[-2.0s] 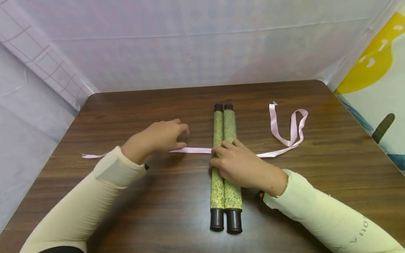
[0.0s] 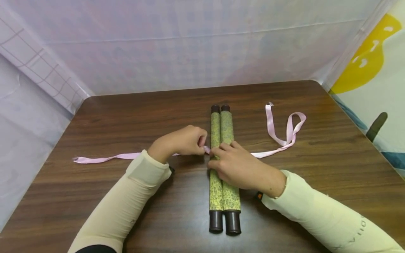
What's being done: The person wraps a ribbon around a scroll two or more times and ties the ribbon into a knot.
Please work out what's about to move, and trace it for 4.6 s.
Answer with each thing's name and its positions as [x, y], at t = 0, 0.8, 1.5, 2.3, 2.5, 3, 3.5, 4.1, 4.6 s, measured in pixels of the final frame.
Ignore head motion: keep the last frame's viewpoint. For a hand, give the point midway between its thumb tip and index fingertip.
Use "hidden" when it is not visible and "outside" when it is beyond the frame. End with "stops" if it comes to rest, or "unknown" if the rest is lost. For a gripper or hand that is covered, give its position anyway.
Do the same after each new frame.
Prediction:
pink satin ribbon: [261, 155] [260, 155] [257, 154] [253, 153] [252, 153] [214, 126] [216, 127] [218, 128] [219, 130]
left hand: [200, 148] [200, 150] [204, 146] [207, 131] [208, 129] [212, 127] [215, 129] [216, 128] [217, 132]

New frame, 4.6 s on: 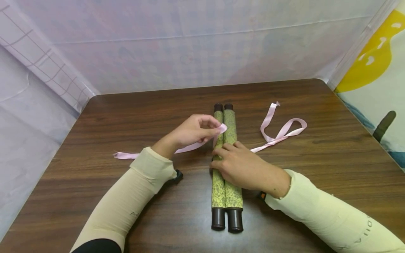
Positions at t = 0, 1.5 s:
right hand: [213, 168] [259, 151]

